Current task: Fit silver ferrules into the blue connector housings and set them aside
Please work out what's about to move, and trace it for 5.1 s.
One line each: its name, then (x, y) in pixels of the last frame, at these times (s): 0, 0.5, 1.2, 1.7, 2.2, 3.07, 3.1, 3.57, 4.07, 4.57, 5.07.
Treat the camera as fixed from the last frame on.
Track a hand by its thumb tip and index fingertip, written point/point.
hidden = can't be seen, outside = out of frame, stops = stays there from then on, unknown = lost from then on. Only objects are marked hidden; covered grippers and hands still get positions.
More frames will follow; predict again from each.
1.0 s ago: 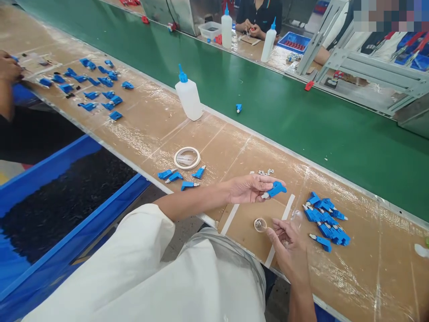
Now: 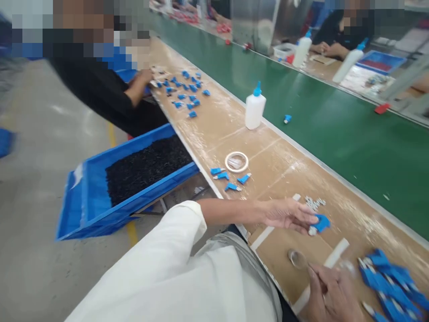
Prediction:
blue connector housing: (320, 224) (315, 251) (318, 262) (316, 260) (310, 256) (301, 245) (301, 245) (291, 218) (291, 214) (287, 211) (300, 221)
thin wooden toothpick: (315, 271) (334, 284) (333, 280) (329, 277) (345, 292) (300, 262) stops
left hand: (322, 225)/(322, 224) (319, 251)/(320, 254) (321, 261)/(324, 265) (319, 259)/(322, 264) (311, 253)/(318, 261) (303, 244)/(312, 249) (303, 243)/(311, 248) (288, 216)/(294, 217) (287, 210)/(292, 213) (284, 208)/(290, 210) (300, 218)/(308, 220)

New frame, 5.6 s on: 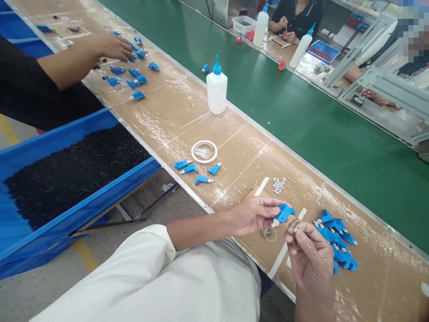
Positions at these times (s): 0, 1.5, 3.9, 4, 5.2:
blue connector housing: (284, 213) (284, 217) (276, 125) stops
blue connector housing: (325, 216) (325, 216) (324, 218) (325, 215) (275, 207)
small silver ferrule: (296, 230) (281, 225) hidden hidden hidden
left hand: (285, 211)/(289, 210) (283, 219)/(286, 208) (324, 224)/(327, 222) (328, 218)/(327, 219) (280, 206)/(281, 205)
right hand: (298, 230)/(293, 231) (280, 226)/(283, 228) (335, 314)/(323, 312) (339, 315)/(326, 313) (276, 232)/(273, 229)

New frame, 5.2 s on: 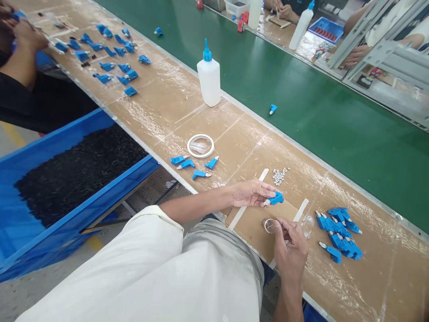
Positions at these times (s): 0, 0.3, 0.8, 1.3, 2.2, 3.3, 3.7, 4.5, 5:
blue connector housing: (276, 199) (276, 203) (282, 215) (284, 222) (282, 220) (259, 192) (259, 191) (271, 194) (283, 205)
thin wooden toothpick: (272, 225) (279, 228) (300, 237) (296, 236) (291, 231) (273, 227) stops
small silver ferrule: hidden hidden hidden hidden hidden hidden hidden (299, 195) (286, 220)
left hand: (279, 197)/(281, 196) (279, 201)/(281, 200) (284, 213)/(284, 216) (286, 219)/(285, 221) (285, 218)/(284, 220) (258, 191)/(263, 191) (256, 188)/(262, 189) (270, 190)/(277, 193) (284, 205)/(286, 197)
right hand: (276, 223)/(274, 221) (284, 234)/(280, 229) (311, 240)/(310, 238) (305, 242)/(303, 241) (297, 238)/(295, 237) (293, 194)/(291, 194) (292, 171)/(289, 169) (300, 191)/(297, 196) (288, 220)/(285, 220)

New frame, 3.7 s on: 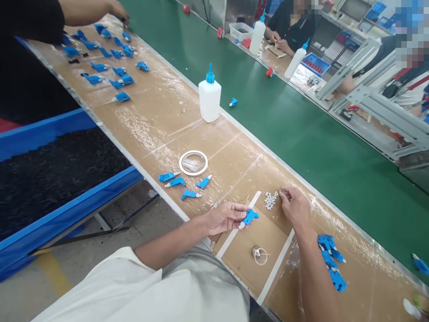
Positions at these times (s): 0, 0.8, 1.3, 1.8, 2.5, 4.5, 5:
blue connector housing: (249, 217) (262, 226) (275, 243) (273, 245) (271, 241) (285, 148) (273, 141)
blue connector housing: (420, 265) (420, 265) (420, 265) (420, 265) (420, 265) (420, 265) (415, 251)
small silver ferrule: hidden (288, 225) (276, 254) (272, 251) (270, 247) hidden hidden
left hand: (247, 215)/(253, 214) (262, 222)/(267, 221) (276, 241)/(277, 227) (274, 246)/(276, 230) (272, 245)/(275, 229) (303, 157)/(301, 150) (370, 225)/(362, 214)
right hand: (282, 194)/(279, 191) (290, 223)/(286, 225) (278, 255)/(274, 252) (274, 253)/(271, 255) (270, 250)/(269, 251) unknown

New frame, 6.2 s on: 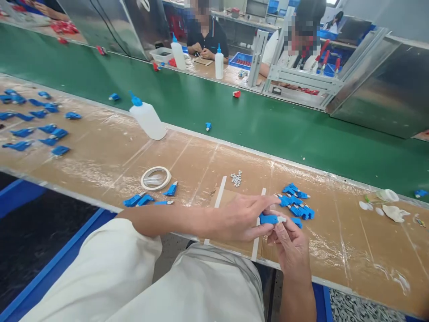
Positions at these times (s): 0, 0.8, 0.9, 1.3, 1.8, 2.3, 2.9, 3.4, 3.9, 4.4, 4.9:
blue connector housing: (270, 219) (237, 216) (230, 202) (231, 188) (228, 184) (224, 182) (226, 185) (224, 186) (227, 194) stops
thin wooden toothpick: (241, 223) (241, 223) (241, 223) (242, 219) (242, 217) (240, 219) (236, 218) (242, 219) (252, 219) (245, 218) (243, 218)
left hand: (274, 227)/(281, 206) (247, 212)/(249, 208) (240, 200)/(245, 197) (240, 186)/(240, 187) (238, 185)/(237, 186) (235, 183)/(235, 185) (236, 185)/(236, 186) (235, 184)/(236, 186) (237, 193)/(238, 198) (232, 198)/(235, 191) (233, 201)/(234, 194)
right hand: (278, 223)/(267, 215) (279, 227)/(280, 216) (278, 224)/(279, 219) (244, 217)/(244, 215) (246, 215)/(243, 213) (243, 217)/(241, 218) (241, 223)/(232, 217) (246, 220)/(238, 218) (259, 216)/(257, 217) (251, 217)/(249, 219) (252, 213)/(255, 196)

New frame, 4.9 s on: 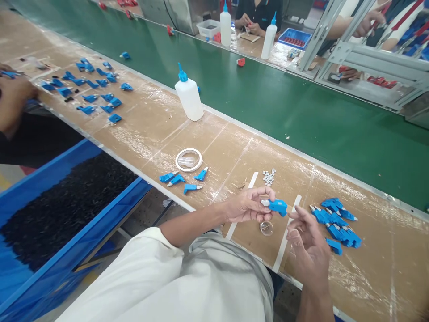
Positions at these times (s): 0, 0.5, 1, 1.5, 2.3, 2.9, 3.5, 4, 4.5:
blue connector housing: (278, 207) (275, 223) (269, 198) (264, 194) (278, 218) (276, 220) (264, 204) (254, 191) (253, 189)
thin wooden toothpick: (273, 228) (271, 227) (268, 227) (270, 230) (291, 234) (285, 228) (292, 232) (270, 227) (270, 227)
left hand: (273, 212)/(271, 201) (278, 225)/(268, 218) (267, 198)/(272, 197) (264, 195)/(267, 194) (278, 218)/(282, 220) (277, 220)/(281, 220) (265, 205)/(269, 204) (253, 191)/(256, 190) (253, 189)/(256, 189)
right hand: (289, 228)/(293, 208) (281, 227)/(276, 214) (272, 225)/(272, 221) (276, 234)/(270, 230) (303, 241)/(297, 238) (296, 236)/(290, 234) (294, 233)/(292, 230) (284, 203)/(281, 201) (271, 184)/(268, 186)

